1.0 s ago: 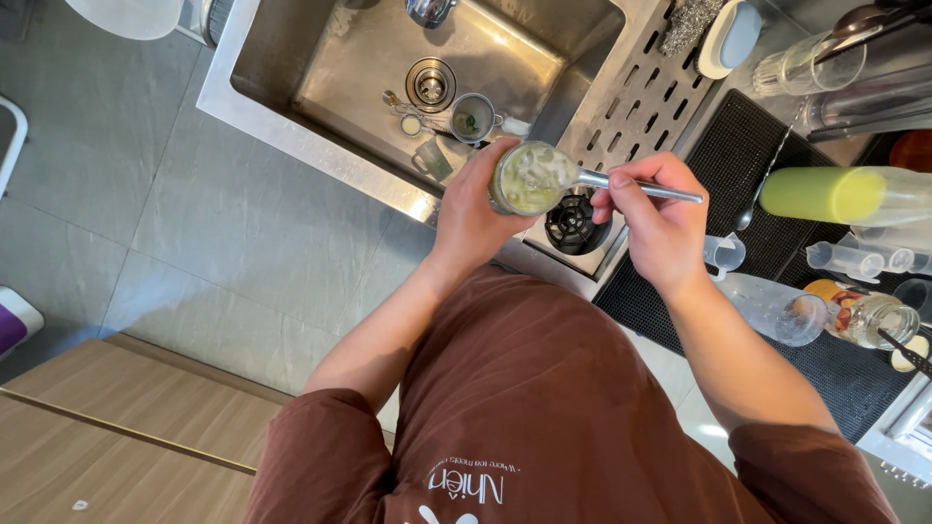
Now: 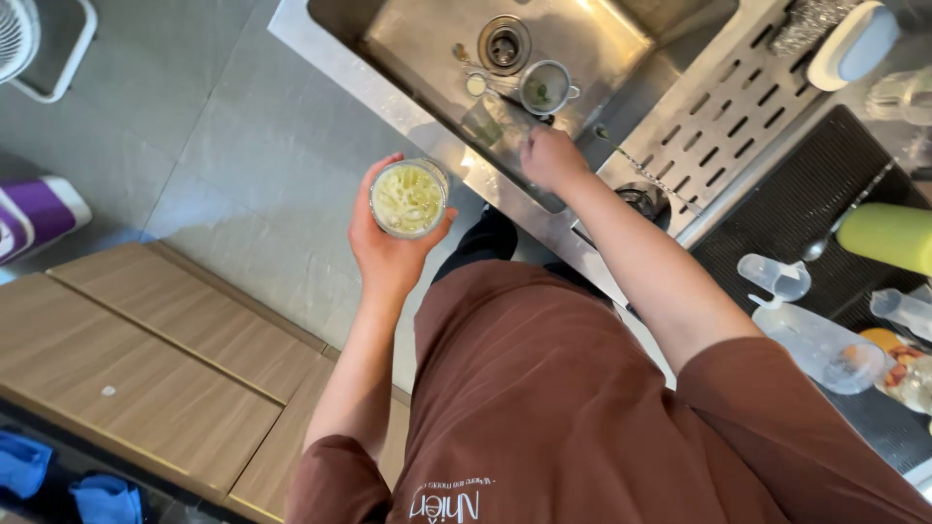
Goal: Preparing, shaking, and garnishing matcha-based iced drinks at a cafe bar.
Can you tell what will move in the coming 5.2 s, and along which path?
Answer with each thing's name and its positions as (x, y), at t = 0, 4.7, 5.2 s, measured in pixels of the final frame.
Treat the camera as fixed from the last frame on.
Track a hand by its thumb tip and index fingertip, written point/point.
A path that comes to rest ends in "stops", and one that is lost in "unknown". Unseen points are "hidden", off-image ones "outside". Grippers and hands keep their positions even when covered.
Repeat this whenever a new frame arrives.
glass of iced green drink: (408, 199) outside outside

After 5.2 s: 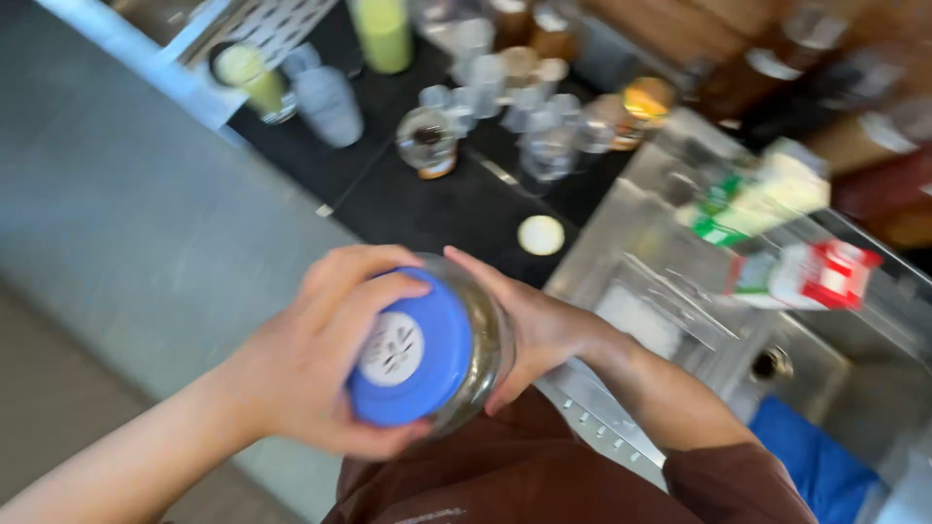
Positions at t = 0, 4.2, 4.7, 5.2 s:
large clear jar of yellow fruit slices: (463, 346) (485, 214) stops
blue jar lid: (409, 346) (389, 173) stops

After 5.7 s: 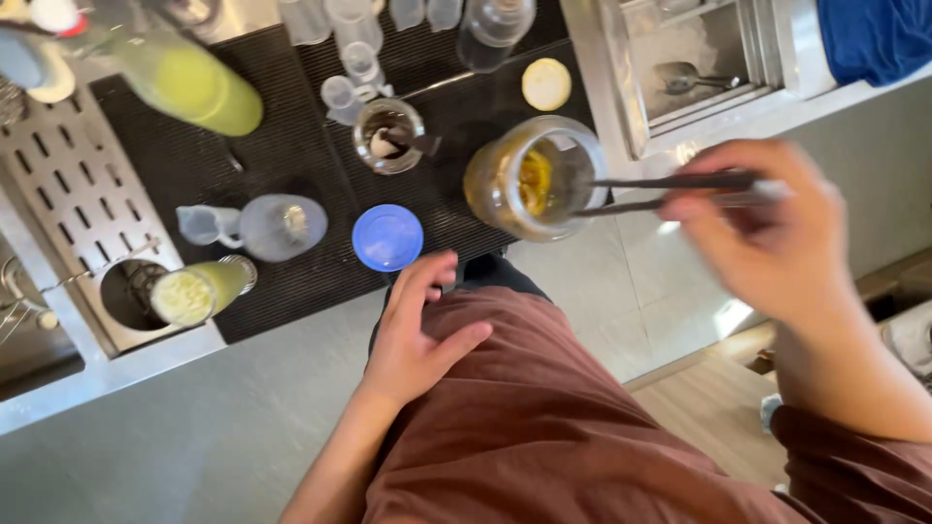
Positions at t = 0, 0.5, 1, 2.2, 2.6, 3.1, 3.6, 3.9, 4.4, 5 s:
metal tongs: (677, 192) hidden hidden (533, 177) (582, 170) (709, 162) (462, 217) (231, 289) stops
left hand: (483, 329)/(449, 259) (563, 255)/(495, 145) (560, 258)/(483, 159) (525, 224)/(473, 186) (485, 244)/(466, 210) (319, 311)/(297, 306) (251, 297)/(141, 313) (234, 318)/(120, 322) (214, 304)/(134, 312) (197, 316)/(126, 315)
right hand: (670, 210)/(689, 165) (550, 190)/(541, 183) (529, 186)/(543, 188) (584, 187)/(583, 189) (603, 182)/(616, 185) (751, 190)/(740, 175) (517, 235)/(483, 212) (266, 295)/(258, 288) (264, 292)/(247, 272) (267, 301)/(254, 277)

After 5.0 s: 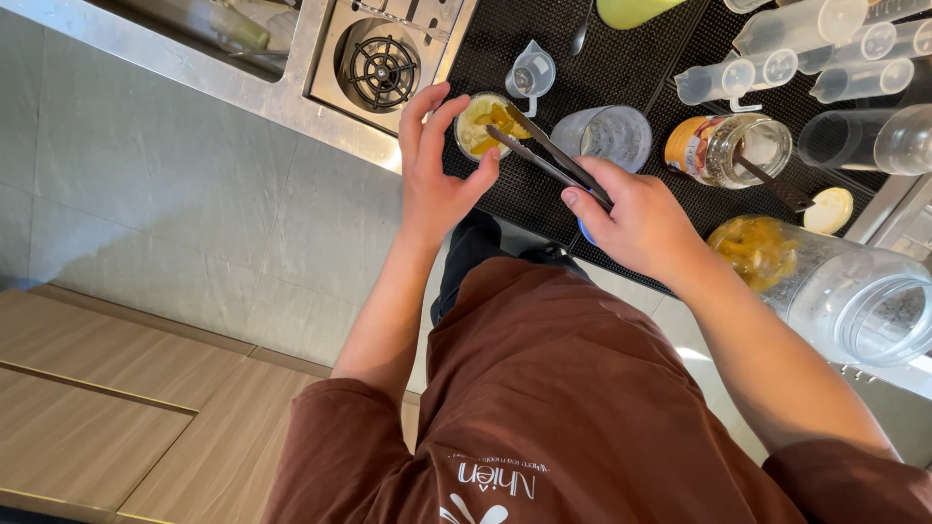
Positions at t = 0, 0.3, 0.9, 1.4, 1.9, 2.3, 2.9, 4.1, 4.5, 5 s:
blue jar lid: (588, 230) (588, 230) (588, 230) (588, 230) (588, 230) (588, 230) (588, 230) (588, 230) (588, 230) (603, 191)
metal tongs: (549, 156) (552, 156) (627, 158) (921, 379) (811, 284) (815, 295) (709, 251) outside outside outside
left hand: (494, 152)/(465, 100) (492, 147)/(468, 115) (448, 148)/(423, 126) (612, 254)/(600, 239) (638, 273)/(637, 276) (609, 271)/(620, 265) (558, 241)/(553, 220) (627, 268)/(629, 257) (607, 272)/(632, 205) (614, 237)/(607, 178)
right hand: (576, 199)/(576, 167) (576, 197)/(572, 171) (662, 227)/(664, 187) outside (810, 278)/(801, 276) (843, 325)/(832, 314) (744, 292)/(730, 247) outside outside outside

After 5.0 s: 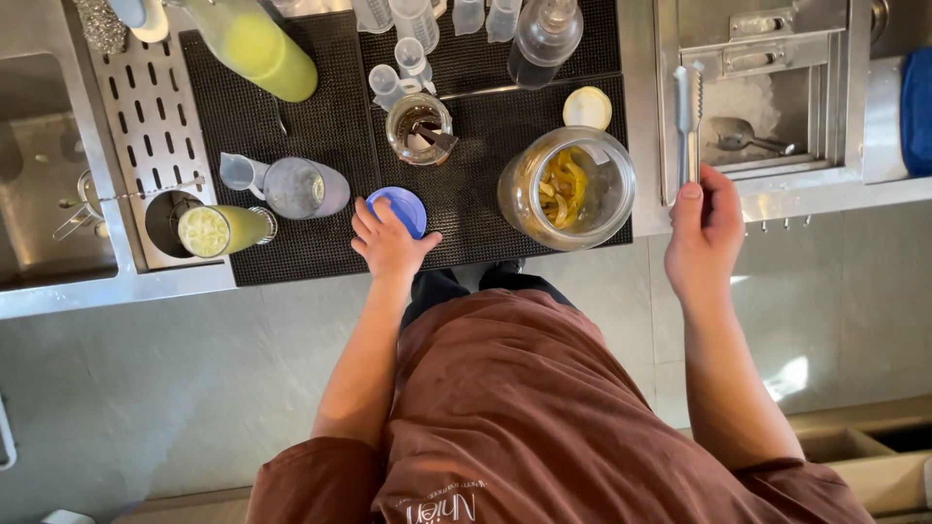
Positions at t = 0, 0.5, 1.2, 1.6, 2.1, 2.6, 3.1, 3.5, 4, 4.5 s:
large clear jar of yellow fruit slices: (566, 188) (593, 163) (571, 173) (552, 178) (579, 181) (582, 164) (582, 164) (582, 164) (582, 164) hidden
blue jar lid: (398, 213) (575, 216) (578, 186) (576, 188) (596, 190) (593, 184) (593, 184) (593, 184) hidden hidden
small glass jar of dark contents: (419, 130) (419, 130) (419, 130) (419, 130) (419, 130) (419, 130) (427, 211) (268, 373) (96, 452) outside
black long-handled spoon: (434, 137) (434, 137) (434, 137) (434, 137) (434, 137) (434, 137) (419, 239) (245, 418) (44, 489) outside
left hand: (435, 241)/(386, 203) (615, 275)/(547, 213) (605, 235)/(516, 140) (593, 245)/(508, 133) (588, 248)/(525, 156) (458, 174)/(381, 136) (468, 233)/(404, 190) (309, 374)/(230, 364) (148, 443)/(55, 460) outside
right hand: (691, 187)/(690, 171) (597, 185)/(621, 164) (551, 232)/(563, 148) (584, 246)/(560, 155) (714, 152)/(698, 125) (428, 159)/(485, 139) (445, 248)/(430, 252) (276, 422)/(273, 421) (52, 487)/(48, 488) outside

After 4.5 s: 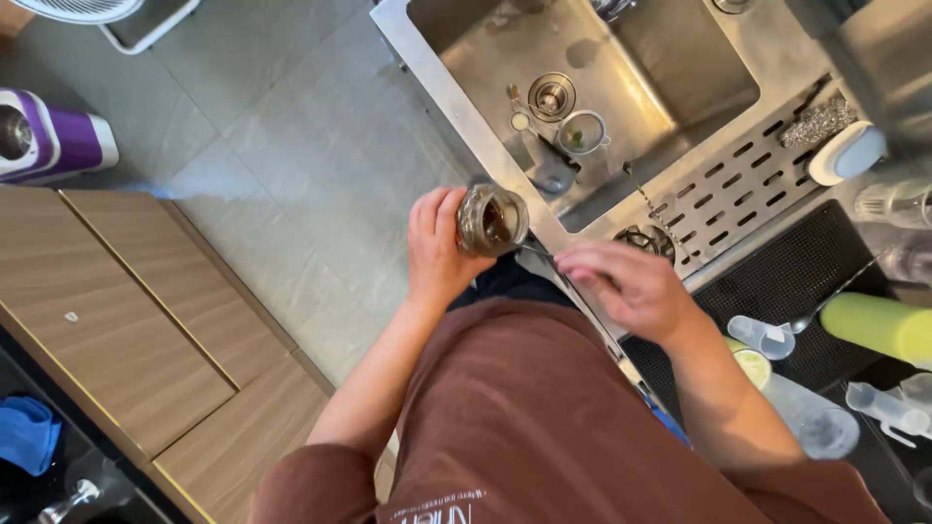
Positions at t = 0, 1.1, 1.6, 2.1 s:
small glass jar of dark contents: (491, 220) (519, 8) (508, 2) (519, 18)
black long-handled spoon: (536, 250) (636, 66) (588, 64) (539, 62)
left hand: (490, 243)/(465, 190) (508, 62)/outside (495, 68)/outside (496, 84)/outside
right hand: (575, 270)/(564, 268) (721, 64)/(701, 67) (639, 48)/(620, 59) (557, 131)/(557, 97)

